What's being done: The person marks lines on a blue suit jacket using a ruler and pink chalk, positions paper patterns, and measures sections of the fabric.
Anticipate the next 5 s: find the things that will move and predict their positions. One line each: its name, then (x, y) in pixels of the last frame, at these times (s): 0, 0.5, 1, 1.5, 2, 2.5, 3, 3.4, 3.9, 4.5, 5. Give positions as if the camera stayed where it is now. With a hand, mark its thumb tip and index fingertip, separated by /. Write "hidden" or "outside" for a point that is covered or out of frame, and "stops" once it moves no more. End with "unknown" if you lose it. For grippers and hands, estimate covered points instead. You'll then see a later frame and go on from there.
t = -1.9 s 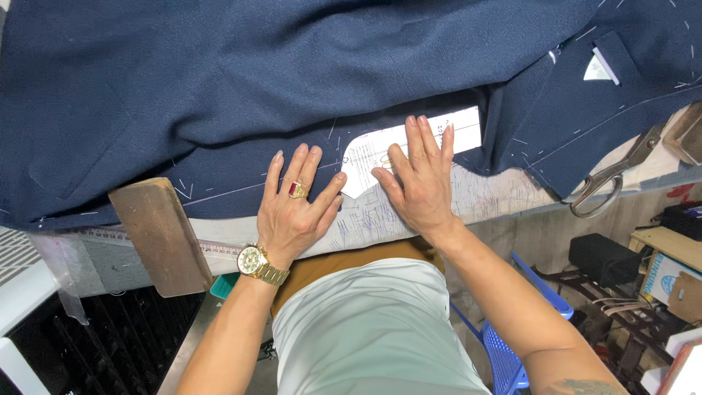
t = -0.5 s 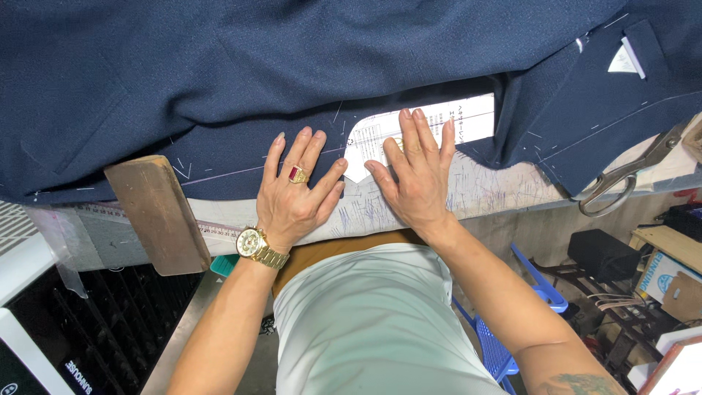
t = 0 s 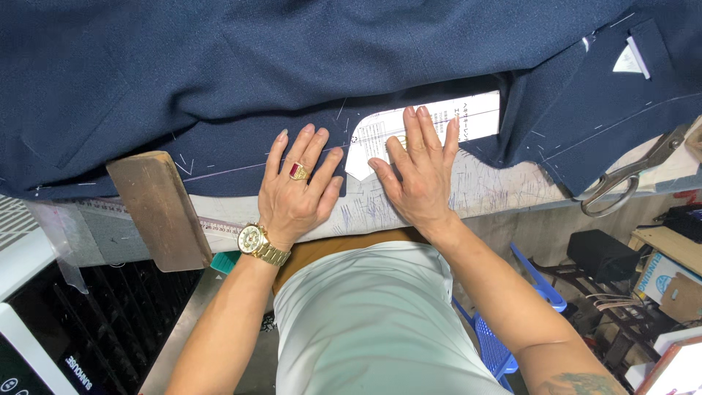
wooden block: (159, 211) (159, 211) (159, 211) (159, 211) (159, 211) (159, 211) (159, 210) (182, 203) (188, 205) (183, 206) (183, 206)
clear plastic ruler: (184, 219) (184, 219) (184, 219) (184, 219) (184, 219) (184, 219) (184, 219) (184, 219) (139, 265) (131, 292) (272, 192)
left hand: (341, 175)/(345, 151) (336, 172)/(347, 150) (337, 172)/(352, 153) (337, 171)/(353, 153) (334, 175)/(346, 160) (215, 260)/(207, 247) (195, 250)/(142, 244) (154, 227)/(131, 233) (177, 236)/(157, 223) (144, 277)/(154, 276) (253, 205)/(266, 189)
right hand: (368, 159)/(386, 139) (367, 159)/(385, 139) (367, 160)/(383, 141) (367, 160)/(382, 142) (358, 165)/(381, 142) (360, 167)/(379, 146) (361, 164)/(379, 147) (362, 167)/(379, 147) (361, 167)/(379, 147) (363, 171)/(381, 149) (360, 174)/(389, 140)

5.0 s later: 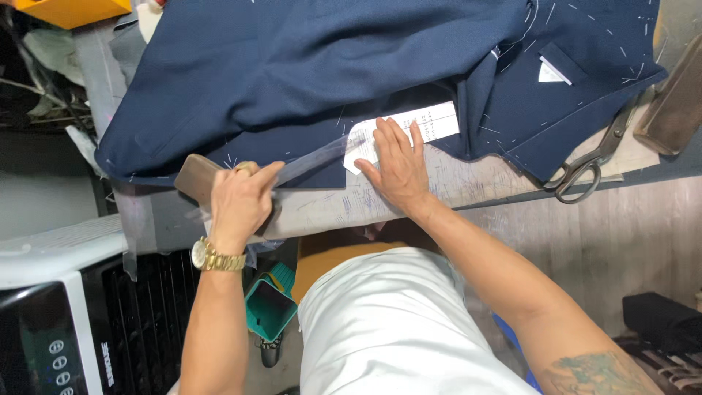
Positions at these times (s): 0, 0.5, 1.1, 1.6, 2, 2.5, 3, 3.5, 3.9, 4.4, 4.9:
clear plastic ruler: (287, 170) (289, 160) (254, 152) (296, 148) (330, 149) (356, 146) stops
left hand: (273, 177)/(283, 167) (296, 166)/(296, 151) (274, 152)/(284, 150) (304, 163)/(318, 165) (312, 171)/(312, 149) (344, 181)/(334, 157) (344, 177)/(336, 154) (341, 173)/(334, 153) stops
right hand: (354, 160)/(374, 132) (352, 162)/(372, 129) (354, 160)/(372, 126) (351, 160)/(370, 126) (348, 158)/(366, 128) (349, 159)/(361, 136) (350, 159)/(362, 140) stops

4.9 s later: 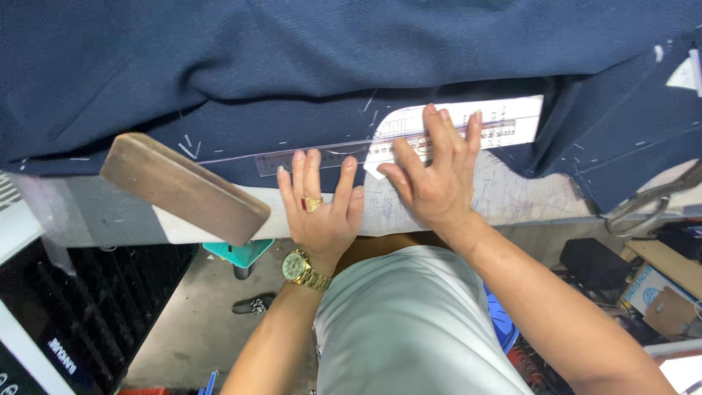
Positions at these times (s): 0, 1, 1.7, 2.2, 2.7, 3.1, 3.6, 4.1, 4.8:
clear plastic ruler: (386, 149) (401, 147) stops

